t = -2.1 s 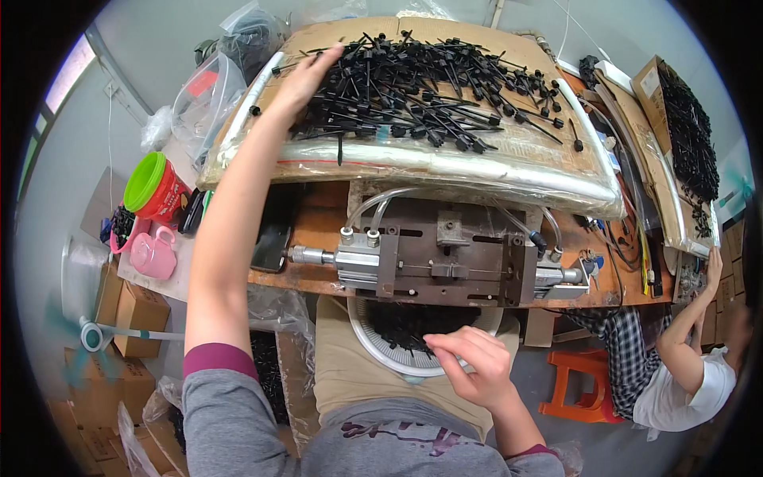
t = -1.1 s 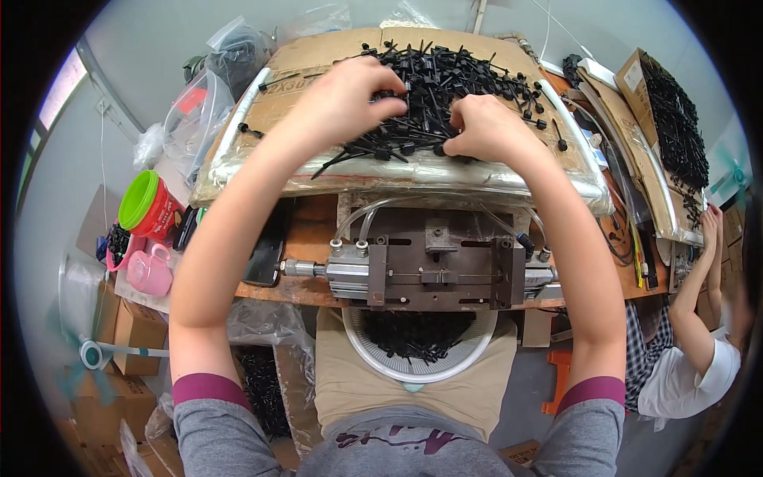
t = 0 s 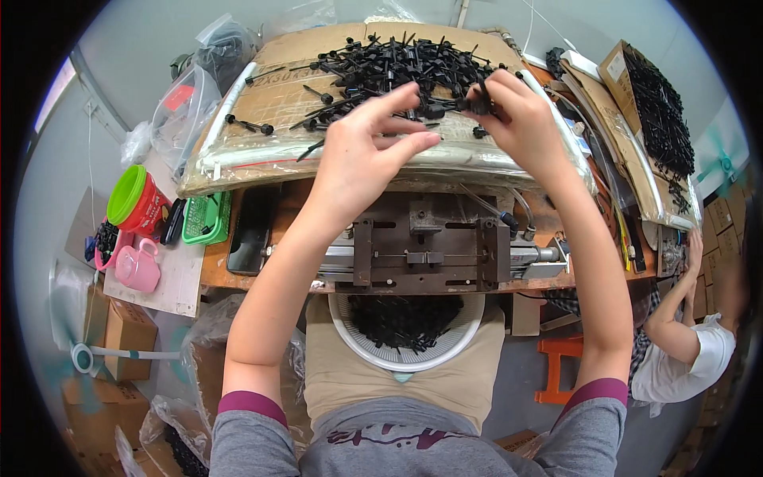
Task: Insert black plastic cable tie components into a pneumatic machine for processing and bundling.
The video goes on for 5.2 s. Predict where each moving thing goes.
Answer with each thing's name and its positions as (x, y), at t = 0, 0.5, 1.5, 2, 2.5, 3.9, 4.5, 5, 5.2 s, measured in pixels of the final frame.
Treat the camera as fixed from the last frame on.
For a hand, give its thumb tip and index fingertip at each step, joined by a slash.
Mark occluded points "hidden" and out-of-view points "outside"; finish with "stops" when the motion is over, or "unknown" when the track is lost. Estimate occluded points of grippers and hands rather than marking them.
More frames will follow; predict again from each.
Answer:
bunch of black plastic ties: (479, 103) (530, 115) (516, 246) (485, 281) (486, 272) (497, 284) (497, 292) (480, 291) (517, 277)
black plastic tie: (417, 113) (428, 227) (427, 256) hidden hidden hidden hidden hidden hidden
black plastic tie: hidden hidden hidden (386, 302) (395, 374) (419, 345) (434, 340) (406, 389) (418, 365)
black plastic tie: hidden hidden hidden hidden hidden hidden hidden (460, 315) (433, 293)
left hand: (429, 133)/(417, 90) (419, 272)/(433, 246) (420, 305)/(427, 291) (437, 346)/(425, 279) (435, 354)/(447, 325) (411, 320)/(425, 296) (432, 315)/(441, 286) (442, 364)/(461, 346) (424, 337)/(435, 315)
right hand: (474, 115)/(479, 97) (502, 111)/(511, 107) (521, 229)/(520, 222) (484, 265)/(486, 260) (480, 262)/(479, 257) (475, 283)/(482, 265) (503, 282)/(494, 283) (481, 275)/(471, 286) (519, 264)/(501, 267)

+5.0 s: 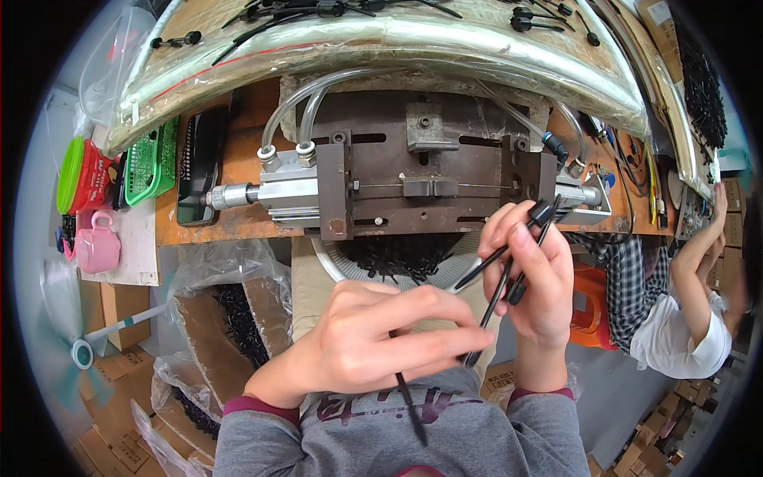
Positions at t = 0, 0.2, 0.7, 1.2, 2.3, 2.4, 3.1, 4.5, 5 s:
bunch of black plastic ties: (515, 253) (568, 237) (578, 261) (495, 301) hidden hidden hidden hidden hidden
black plastic tie: (405, 394) (420, 352) (442, 283) (437, 357) (434, 367) (430, 367) (449, 280) (372, 312) (352, 143)
black plastic tie: (491, 308) (449, 260) (433, 187) (432, 198) hidden hidden hidden hidden hidden
black plastic tie: hidden hidden hidden hidden (505, 229) (497, 225) (433, 187) hidden hidden
bunch of black plastic ties: hidden hidden hidden hidden hidden hidden (521, 3) outside outside
left hand: (454, 354)/(483, 337) (429, 311)/(447, 286) (410, 247)/(427, 230) (479, 313)/(483, 268) (446, 298)/(468, 274) (441, 293)/(459, 269) (427, 255)/(428, 235) (450, 295)/(417, 184) (366, 181)/(371, 126)
right hand: (520, 230)/(501, 242) (573, 219)/(545, 217) (576, 237)/(550, 213) (477, 261)/(473, 217) (508, 205)/(493, 211) (501, 189)/(491, 181) (537, 25)/(535, 3) (473, 14)/outside outside

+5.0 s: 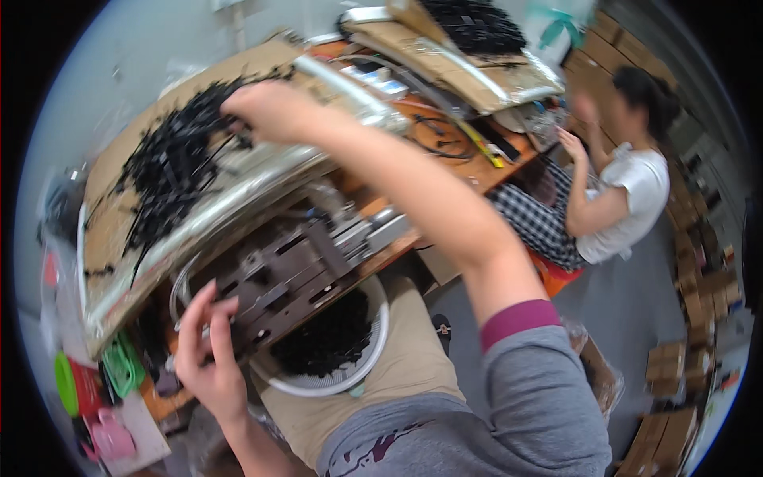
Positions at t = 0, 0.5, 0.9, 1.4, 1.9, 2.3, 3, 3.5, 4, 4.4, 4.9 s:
black plastic tie: (203, 297) (173, 231) (283, 362) (332, 350) (332, 344) (288, 417) (322, 357) (327, 369) (315, 368) (328, 371) (328, 350)
bunch of black plastic ties: (236, 125) (267, 141) (315, 180) (350, 246) (338, 285) (329, 286) (338, 264) (361, 242) (353, 299) (345, 291) (354, 290)
black plastic tie: hidden hidden (259, 284) (280, 293) (278, 294) (280, 311) hidden hidden hidden hidden hidden
black plastic tie: hidden hidden hidden hidden hidden (325, 335) (282, 299) hidden hidden hidden hidden
left hand: (220, 311)/(211, 284) (208, 204)/(200, 182) (295, 326)/(276, 299) (315, 333)/(303, 320) (306, 346)/(299, 313) (330, 377)/(312, 348) (317, 340)/(301, 317) (317, 346)/(302, 334) (329, 343)/(305, 315) (307, 346)/(299, 329) (314, 341)/(302, 318)
right hand: (250, 129)/(238, 120) (266, 146)/(248, 135) (302, 182)/(285, 169) (324, 235)/(311, 219) (331, 261)/(311, 252) (319, 274)/(300, 262) (335, 250)/(327, 252) (337, 248)/(329, 237) (342, 283)/(320, 267) (331, 279)/(308, 261) (350, 296)/(329, 281)

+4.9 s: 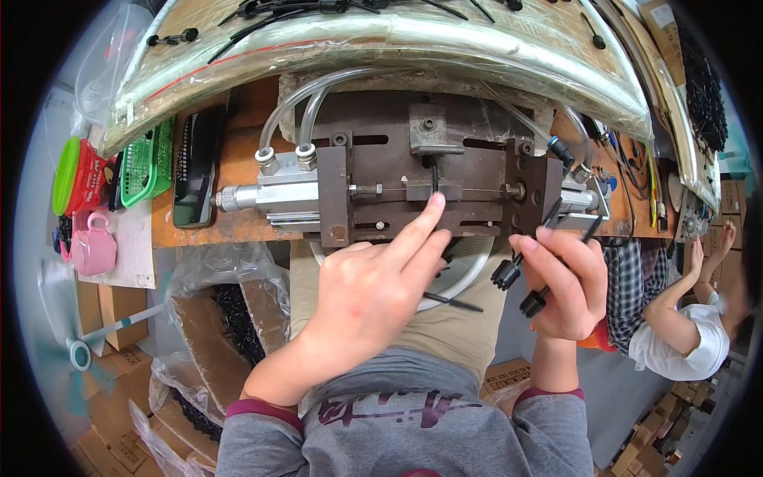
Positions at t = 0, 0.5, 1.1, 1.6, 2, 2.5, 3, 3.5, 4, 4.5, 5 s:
black plastic tie: (447, 301) (436, 318) (409, 295) (382, 272) (183, 180) hidden (146, 158) (160, 153) hidden hidden hidden
bunch of black plastic ties: (539, 265) (543, 272) (483, 249) hidden hidden hidden hidden hidden hidden hidden hidden
black plastic tie: hidden hidden hidden hidden (419, 248) (568, 192) (555, 244) (529, 263) (455, 212) (466, 248) (457, 257)
left hand: (433, 275)/(442, 242) (427, 279)/(429, 254) (439, 306)/(432, 237) (380, 284)/(417, 284) (409, 298)/(423, 319) unknown
right hand: (519, 259)/(528, 237) (478, 269)/(536, 217) (469, 274)/(483, 250) (437, 259)/(440, 240) (418, 247)/(411, 250) (594, 192)/(558, 183) (558, 251)/(532, 240) (524, 267)/(505, 258) (471, 218)/(459, 201) (496, 202)/(468, 213) (479, 223)/(459, 220)

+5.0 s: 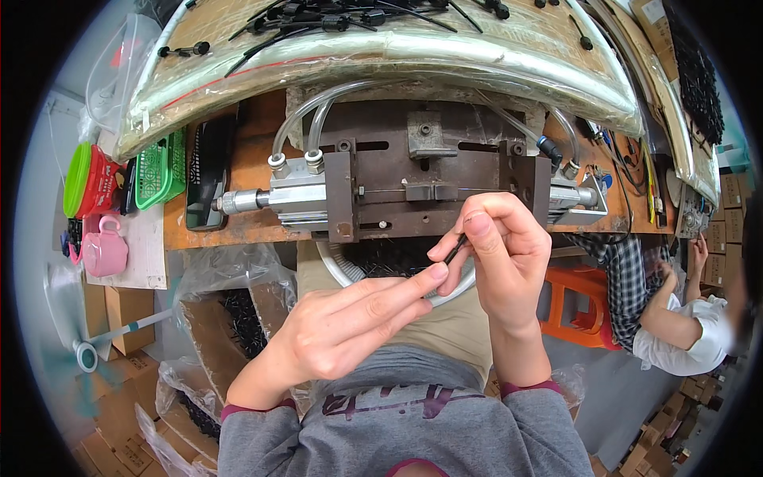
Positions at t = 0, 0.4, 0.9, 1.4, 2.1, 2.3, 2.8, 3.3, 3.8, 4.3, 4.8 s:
black plastic tie: (454, 250) (453, 260) (443, 242) (437, 190) (433, 189) (437, 191) hidden hidden hidden hidden hidden
black plastic tie: hidden hidden hidden hidden hidden hidden (448, 154) (431, 213) (435, 195) (434, 218) hidden
black plastic tie: hidden hidden hidden hidden outside outside (514, 164) (507, 220) (549, 230) (470, 204) (439, 188)
left hand: (407, 318)/(417, 294) (412, 322)/(422, 299) (403, 310)/(412, 286) (428, 258)/(431, 238) (428, 254)/(433, 238) (434, 267)/(436, 244) (442, 226)/(467, 196) (431, 281)/(439, 245) (432, 256)/(434, 233) (304, 31)/(279, 10) (342, 121)/(331, 78)
right hand: (472, 217)/(455, 216) (468, 225)/(453, 226) (453, 206)/(440, 200) (314, 11)/outside outside outside (472, 164)/(414, 142) (477, 253)/(511, 181) (524, 255)/(558, 226) (457, 266)/(460, 242) (444, 261)/(441, 235)

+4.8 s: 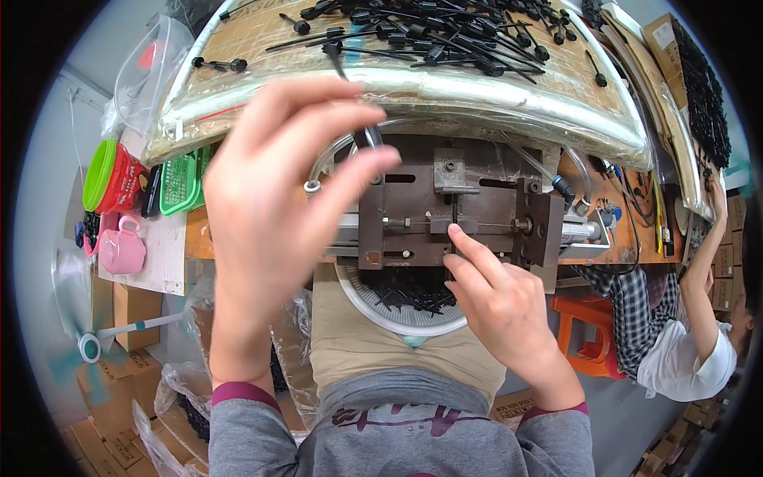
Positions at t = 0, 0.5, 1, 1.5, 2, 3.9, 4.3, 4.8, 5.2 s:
black plastic tie: (354, 101) (439, 224) (449, 221) hidden hidden hidden hidden hidden hidden
bunch of black plastic ties: hidden hidden (506, 56) (564, 38) (525, 267) (508, 302) (534, 315) (519, 311) (547, 296)
black plastic tie: hidden hidden hidden hidden hidden (462, 272) (456, 223) hidden hidden
left hand: (372, 159)/(364, 119) (440, 292)/(443, 270) (445, 285)/(447, 266) (460, 318)/(461, 288) (446, 305)/(458, 269) (463, 328)/(468, 291) (444, 283)/(450, 262) (502, 348)/(499, 318) (474, 279)/(467, 264)
right hand: (458, 290)/(456, 266) (502, 61)/(499, 26) (512, 66)/(501, 35) (547, 71)/(545, 50) (509, 261)/(505, 227) (496, 273)/(501, 244) (504, 278)/(522, 267) (515, 272)/(518, 247) (508, 297)/(570, 228)

